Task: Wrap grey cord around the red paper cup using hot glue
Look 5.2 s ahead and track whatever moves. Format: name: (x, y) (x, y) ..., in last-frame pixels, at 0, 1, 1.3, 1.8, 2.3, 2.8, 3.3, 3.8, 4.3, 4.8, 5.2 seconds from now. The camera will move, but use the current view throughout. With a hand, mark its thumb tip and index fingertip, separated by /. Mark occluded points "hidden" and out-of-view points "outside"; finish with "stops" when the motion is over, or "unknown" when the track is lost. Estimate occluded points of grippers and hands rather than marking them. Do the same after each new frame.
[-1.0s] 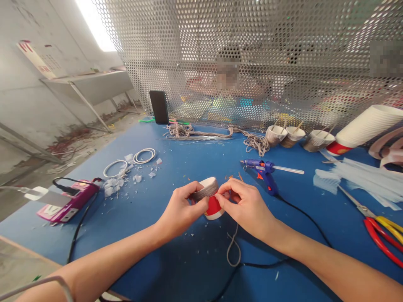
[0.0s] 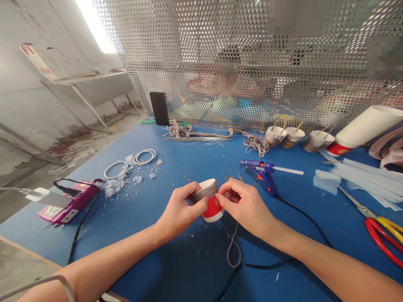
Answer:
grey cord: (234, 237) (234, 233) (234, 235) (234, 231) (234, 228) (234, 228) (233, 228) (234, 228) (234, 226) (235, 223) (232, 220)
left hand: (203, 200)/(199, 207) (203, 200)/(198, 207) (208, 200)/(207, 202) (207, 202)/(200, 208) (209, 204)/(212, 203) (207, 200)/(207, 203) (209, 201)/(205, 207) (209, 197)/(208, 205) (208, 201)/(204, 203) (211, 199)/(206, 204) (211, 201)/(211, 202)
right hand: (219, 195)/(220, 200) (220, 194)/(221, 199) (220, 195)/(221, 199) (220, 195)/(212, 180) (221, 194)/(215, 186) (219, 196)/(213, 186) (219, 198)/(213, 189) (218, 197)/(213, 187) (220, 194)/(214, 187) (221, 195)/(221, 192) (223, 194)/(223, 200)

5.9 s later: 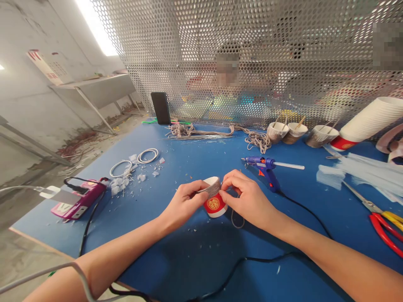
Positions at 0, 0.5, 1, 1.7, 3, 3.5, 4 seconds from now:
red paper cup: (213, 199) (214, 197) (204, 186) (205, 182) (193, 174) (214, 215) (238, 243)
grey cord: (233, 215) (234, 206) (233, 211) (232, 214) (214, 197) (219, 199) (226, 202)
left hand: (208, 194)/(213, 200) (203, 200)/(217, 191) (192, 191)/(210, 181) (200, 194)/(215, 187) (132, 223)/(131, 211) unknown
right hand: (221, 191)/(223, 197) (228, 180)/(224, 185) (228, 191)/(219, 191) (228, 193)/(223, 193) (191, 170)/(191, 155) (218, 234)/(212, 192) (242, 275)/(243, 221)

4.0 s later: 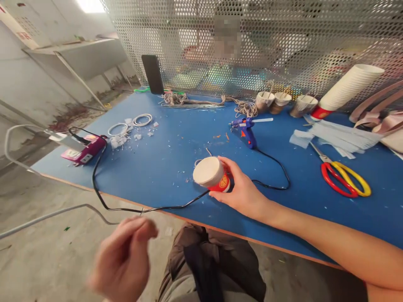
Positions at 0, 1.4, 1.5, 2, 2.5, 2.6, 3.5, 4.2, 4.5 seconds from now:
red paper cup: (212, 175) (201, 152) (201, 152) (201, 152) (228, 150) (258, 150) (233, 148) (232, 148) (228, 146)
grey cord: (207, 151) (202, 168) (202, 168) (202, 168) (200, 163) (216, 166) hidden (273, 166) (271, 166)
left hand: (132, 247)/(133, 234) (72, 254)/(69, 265) (74, 237)/(67, 243) (173, 159)/(175, 143) (210, 151)/(216, 139) (223, 153)/(231, 144) (225, 132)/(232, 134) (234, 158)/(240, 156) (225, 149)/(230, 152)
right hand: (213, 193)/(216, 159) (228, 158)/(224, 148) (230, 156)/(224, 147) (207, 157)/(209, 134) (237, 150)/(229, 131) (274, 146)/(266, 126) (233, 156)/(238, 135) (237, 167)/(238, 148) (237, 161)/(237, 149)

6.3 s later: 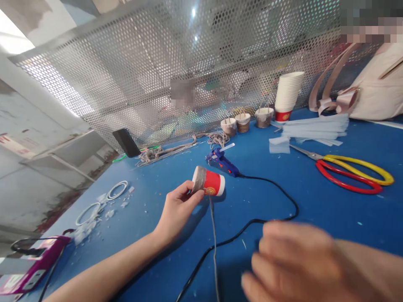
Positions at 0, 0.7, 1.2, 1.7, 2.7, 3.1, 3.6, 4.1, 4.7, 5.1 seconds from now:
red paper cup: (209, 182) (211, 187) (216, 191) (216, 192) (217, 196) (217, 198) (217, 197) (217, 198) stops
grey cord: (214, 231) (217, 232) (226, 243) (226, 245) (227, 248) (227, 249) stops
blue hot glue gun: (220, 159) (234, 153) (263, 217) (262, 221) (266, 224) (268, 223) (268, 227) (272, 224) (274, 224) (274, 218)
left hand: (204, 191)/(204, 194) (206, 196)/(207, 198) (213, 202)/(212, 206) (213, 204)/(214, 208) (212, 207)/(212, 209) (212, 207)/(213, 210) (211, 208)/(215, 211) (211, 210)/(213, 214) stops
right hand: (265, 297)/(247, 294) (227, 161)/(226, 166) (252, 224)/(259, 226) (252, 226)/(259, 228) (258, 228)/(264, 228) (260, 229)/(264, 228) (260, 232)/(265, 231) (261, 228)/(265, 230) (261, 230)/(267, 232) (259, 225)/(273, 234)

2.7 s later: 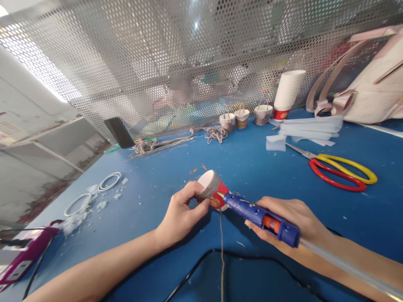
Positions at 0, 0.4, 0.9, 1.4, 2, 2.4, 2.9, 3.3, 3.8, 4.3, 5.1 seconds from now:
grey cord: (222, 239) (222, 241) (222, 241) (222, 242) (222, 242) (222, 243) (223, 243) (222, 242) (221, 240) (221, 245) (221, 253)
blue hot glue gun: (261, 217) (263, 217) (263, 220) (268, 217) (269, 217) (270, 212) (271, 208) (261, 228) (269, 161) (252, 156) (252, 161)
left hand: (208, 200)/(209, 202) (208, 200)/(209, 204) (208, 202)/(211, 205) (207, 204)/(209, 208) (207, 205)/(209, 209) (205, 206)/(209, 209) (207, 207)/(208, 210) (209, 205)/(210, 208) (203, 200)/(205, 202) (203, 203)/(205, 205) (210, 210)/(212, 216)
right hand: (253, 221)/(258, 221) (255, 222)/(258, 221) (255, 225)/(259, 224) (256, 221)/(260, 223) (256, 223)/(261, 225) (255, 218)/(267, 226) (256, 213)/(271, 226) (251, 232)/(255, 231) (256, 165)/(256, 176) (252, 168)/(254, 163) (226, 207)/(230, 218)

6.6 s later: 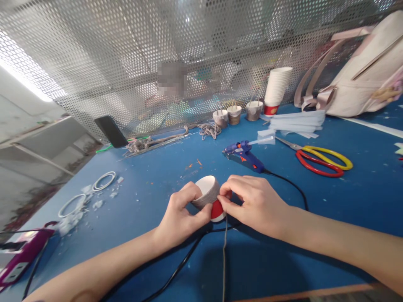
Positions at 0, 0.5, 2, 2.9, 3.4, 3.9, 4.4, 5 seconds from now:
red paper cup: (210, 198) (208, 197) (210, 199) (205, 172) (201, 179) (209, 172) stops
grey cord: (225, 241) (225, 241) (227, 241) (225, 224) (220, 225) (219, 218) (222, 218) (221, 215)
left hand: (207, 202)/(203, 213) (207, 202)/(204, 214) (209, 206)/(202, 217) (195, 175)/(201, 180) (194, 174)/(206, 173) (201, 173)/(206, 175) (210, 174)/(210, 178) (209, 176)/(201, 183)
right hand: (224, 195)/(226, 201) (220, 201)/(224, 207) (220, 201)/(220, 193) (211, 172)/(213, 166) (212, 171)/(211, 179) (218, 166)/(216, 172) (221, 169)/(221, 176) (220, 168)/(221, 174)

